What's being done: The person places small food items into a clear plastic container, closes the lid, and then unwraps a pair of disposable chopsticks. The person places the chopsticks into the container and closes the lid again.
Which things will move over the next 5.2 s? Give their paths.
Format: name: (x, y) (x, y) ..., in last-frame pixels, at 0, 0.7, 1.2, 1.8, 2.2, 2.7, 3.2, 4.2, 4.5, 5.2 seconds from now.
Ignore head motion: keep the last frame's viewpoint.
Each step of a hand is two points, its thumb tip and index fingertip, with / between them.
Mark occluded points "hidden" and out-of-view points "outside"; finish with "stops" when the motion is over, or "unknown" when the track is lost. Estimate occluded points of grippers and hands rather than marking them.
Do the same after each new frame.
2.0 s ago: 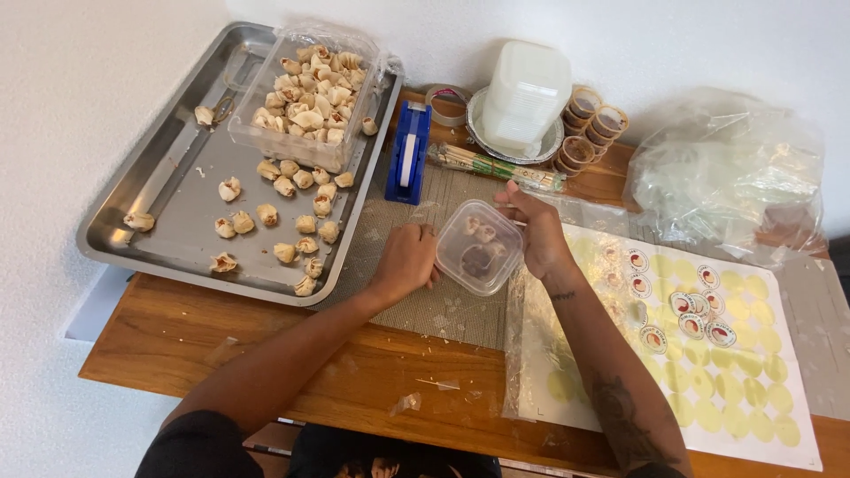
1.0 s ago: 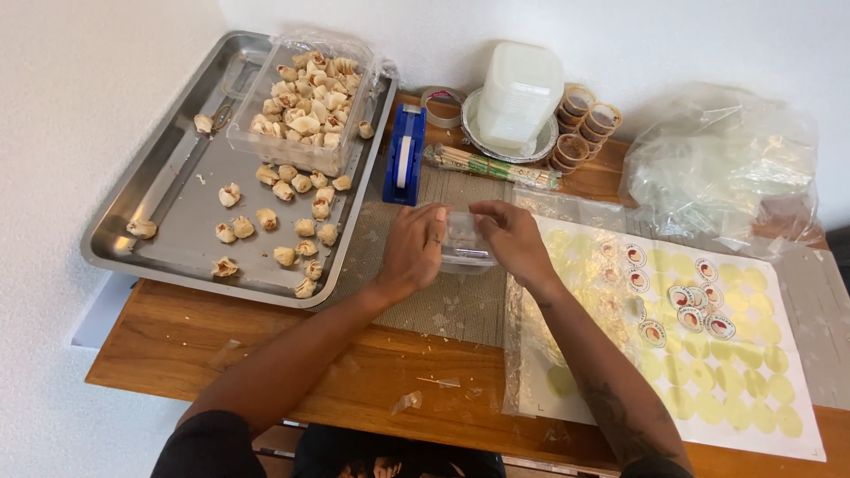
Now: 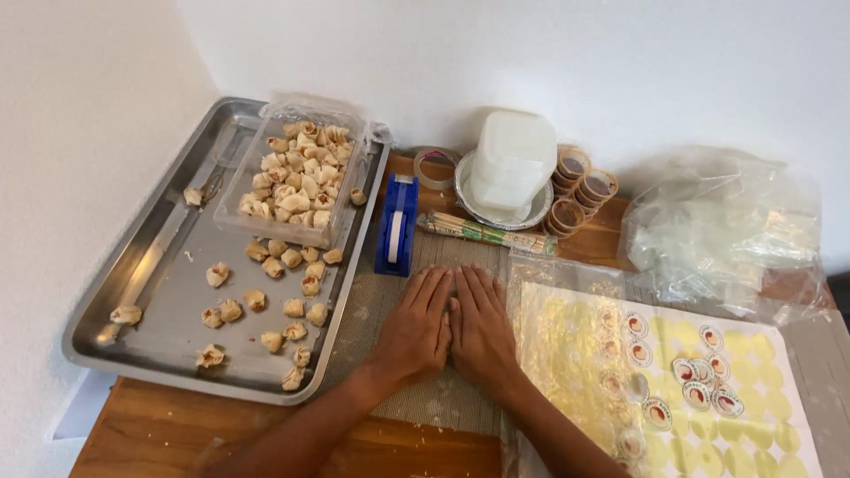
small clear lidded food container: (456, 295) (451, 333) (452, 290) (452, 243) (455, 243) (455, 245) (462, 244) stops
blue tape dispenser: (396, 226) (396, 226) (396, 226) (396, 226) (396, 226) (396, 226) (396, 226) (400, 155) stops
left hand: (447, 318)/(452, 275) (449, 337)/(449, 297) (448, 293)/(454, 256) (428, 237)/(436, 203) (432, 236)/(433, 204) (422, 235)/(428, 205) (420, 242)/(439, 218) (423, 235)/(415, 197) (429, 230)/(408, 194) (457, 268)/(445, 218)
right hand: (451, 304)/(455, 273) (459, 327)/(459, 292) (455, 286)/(462, 255) (476, 217)/(474, 191) (491, 216)/(499, 206) (486, 232)/(482, 226) (494, 234)/(492, 228) (499, 261)/(498, 251) (501, 262)/(499, 251) (475, 274)/(491, 253)

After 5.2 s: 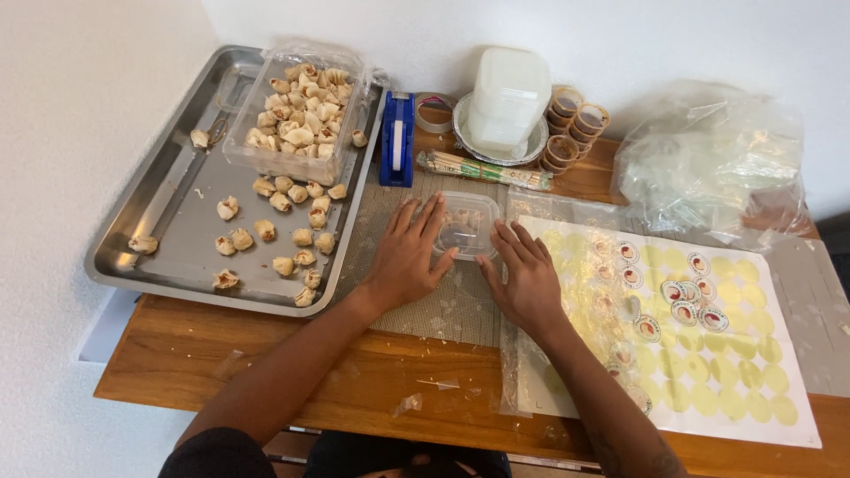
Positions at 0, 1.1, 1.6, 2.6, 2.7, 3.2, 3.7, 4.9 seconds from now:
small clear lidded food container: (466, 226) (469, 237) (470, 251) (468, 247) (468, 246) (457, 268) (452, 273) (452, 273)
left hand: (457, 252)/(443, 203) (456, 266)/(450, 218) (466, 287)/(462, 211) (452, 265)/(442, 197) (451, 262)/(446, 200) (444, 261)/(454, 220) (417, 233)/(440, 218) (417, 225)/(441, 220)
right hand: (475, 258)/(490, 237) (480, 279)/(503, 220) (468, 290)/(485, 214) (482, 286)/(509, 207) (481, 288)/(507, 208) (485, 288)/(492, 227) (510, 207)/(514, 191) (496, 202)/(511, 194)

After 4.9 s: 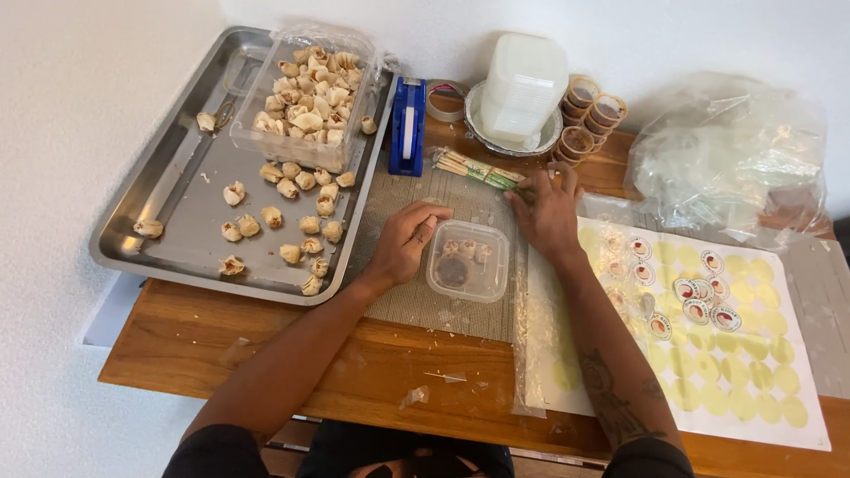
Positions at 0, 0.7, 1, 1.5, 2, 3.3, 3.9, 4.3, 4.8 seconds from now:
bundle of wrapped chopsticks: (497, 177) (507, 210) (481, 226) (463, 246) (465, 227) (444, 244) (454, 248) stops
thin rubber band: hidden (497, 207) (469, 226) (461, 226) (452, 227) (441, 244) hidden hidden hidden
left hand: (430, 216)/(454, 212) (478, 229)/(480, 165) (451, 242)/(446, 206) (448, 257)/(434, 228) (436, 245)/(425, 223) (411, 201)/(433, 205) (441, 250)/(442, 227) (434, 229)/(447, 221) (451, 250)/(450, 229)
right hand: (509, 194)/(525, 186) (541, 220)/(544, 199) (509, 219)/(510, 201) (464, 258)/(460, 234) (496, 252)/(491, 209) (460, 256)/(463, 232) (459, 266)/(460, 238) (471, 251)/(475, 232) (444, 266)/(449, 226)

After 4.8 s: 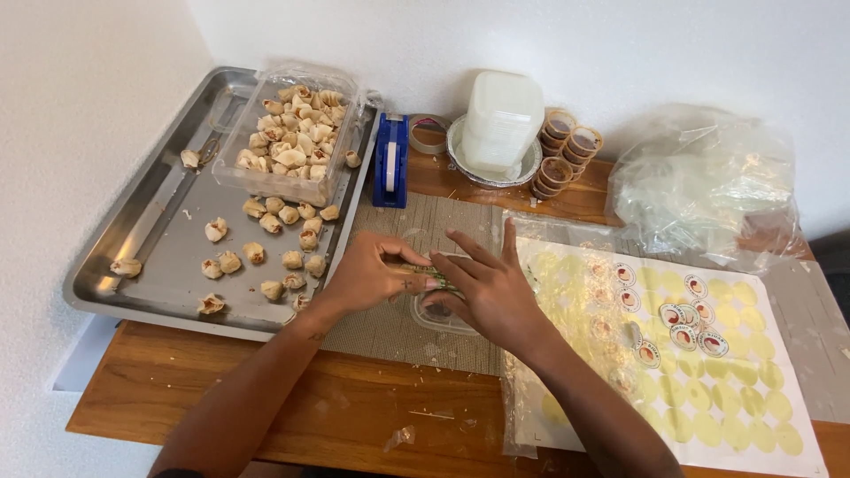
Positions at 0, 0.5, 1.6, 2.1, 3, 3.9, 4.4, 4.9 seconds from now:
bundle of wrapped chopsticks: (436, 276) (440, 278) (440, 272) (435, 274) (439, 264) (432, 266) stops
thin rubber band: hidden (447, 279) (454, 275) (457, 277) hidden hidden (463, 261) hidden
left hand: (434, 283)/(433, 262) (424, 280)/(425, 257) (422, 275)/(418, 255) (420, 267)/(415, 254) (420, 277)/(423, 247) (414, 269)/(414, 249) (405, 258)/(406, 242) (406, 262)/(406, 245)
right hand: (428, 299)/(432, 259) (452, 299)/(445, 272) (461, 299)/(455, 264) (452, 295)/(445, 264) (445, 287)/(453, 248) (437, 304)/(439, 248) (470, 283)/(475, 255) (455, 282)/(456, 253)

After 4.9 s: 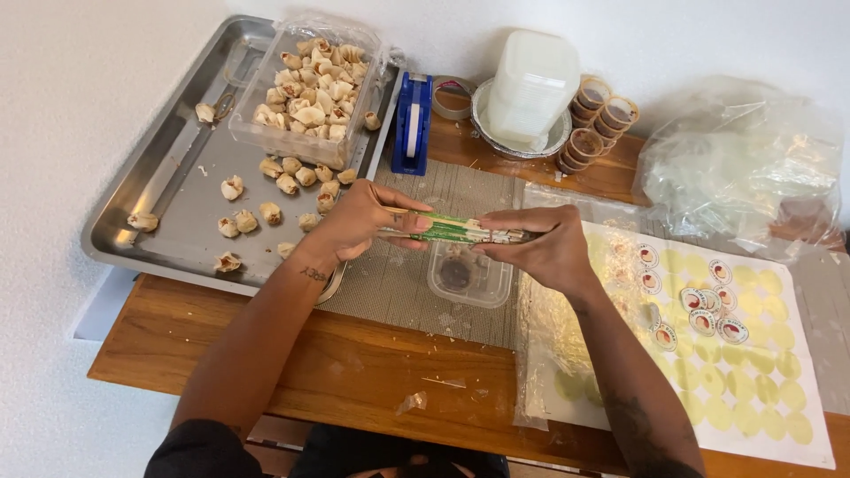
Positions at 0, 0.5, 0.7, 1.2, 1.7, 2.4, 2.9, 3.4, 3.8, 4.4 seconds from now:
bundle of wrapped chopsticks: (453, 228) (447, 231) (449, 225) (446, 229) (448, 220) (445, 221) (430, 200) (432, 211) (430, 205) (434, 210)
thin rubber band: hidden hidden hidden hidden (508, 220) (506, 224) (500, 199) (503, 213) (500, 208) (512, 215)
left hand: (428, 228)/(428, 211) (426, 228)/(426, 213) (420, 222)/(421, 205) (425, 221)/(424, 209) (424, 217)/(423, 204) (423, 221)/(422, 204) (399, 196)/(402, 183) (406, 205)/(407, 195) (400, 199)/(400, 190) (407, 206)/(407, 194)
right hand: (479, 252)/(483, 221) (463, 265)/(464, 219) (487, 249)/(490, 219) (463, 253)/(468, 214) (502, 237)/(511, 209) (501, 240)/(508, 214) (505, 236)/(518, 166) (501, 229)/(504, 200) (514, 219)/(507, 197) (512, 224)/(515, 214)

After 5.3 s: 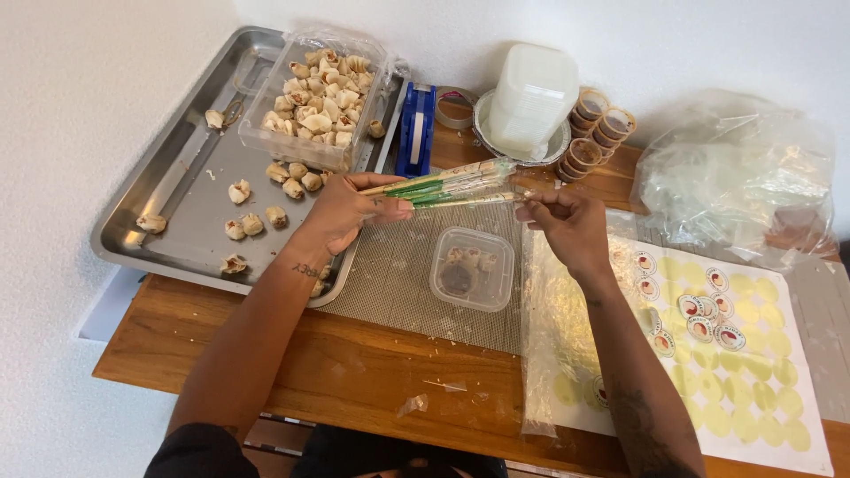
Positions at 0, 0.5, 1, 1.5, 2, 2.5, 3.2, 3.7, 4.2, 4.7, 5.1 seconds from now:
bundle of wrapped chopsticks: (438, 187) (437, 183) (469, 198) (442, 176) (438, 166) (441, 174) (446, 184) (448, 187) (466, 189) (480, 203) (472, 204)
single wrapped chopstick pair: hidden hidden (495, 205) (533, 179) (544, 184) (535, 179) stops
thin rubber band: (523, 198) (545, 197) hidden hidden hidden (526, 223) (516, 206) (516, 214) (489, 224) (466, 235) (484, 235)
left hand: (410, 206)/(405, 185) (405, 204)/(400, 181) (435, 222)/(430, 190) (419, 195)/(413, 175) (416, 190)/(406, 173) (421, 193)/(410, 176) (426, 202)/(418, 184) (427, 207)/(418, 186) (444, 211)/(435, 194) (455, 235)/(445, 208) (452, 231)/(441, 204)
right hand: (530, 205)/(528, 200) (561, 201)/(558, 195) (517, 205)/(508, 214) (591, 169)/(579, 187) (581, 188)/(577, 190) (533, 234)/(523, 217) (522, 205)/(528, 188) (531, 205)/(529, 193) (501, 220)/(503, 204) (469, 226)/(471, 224) (496, 214)/(504, 205)

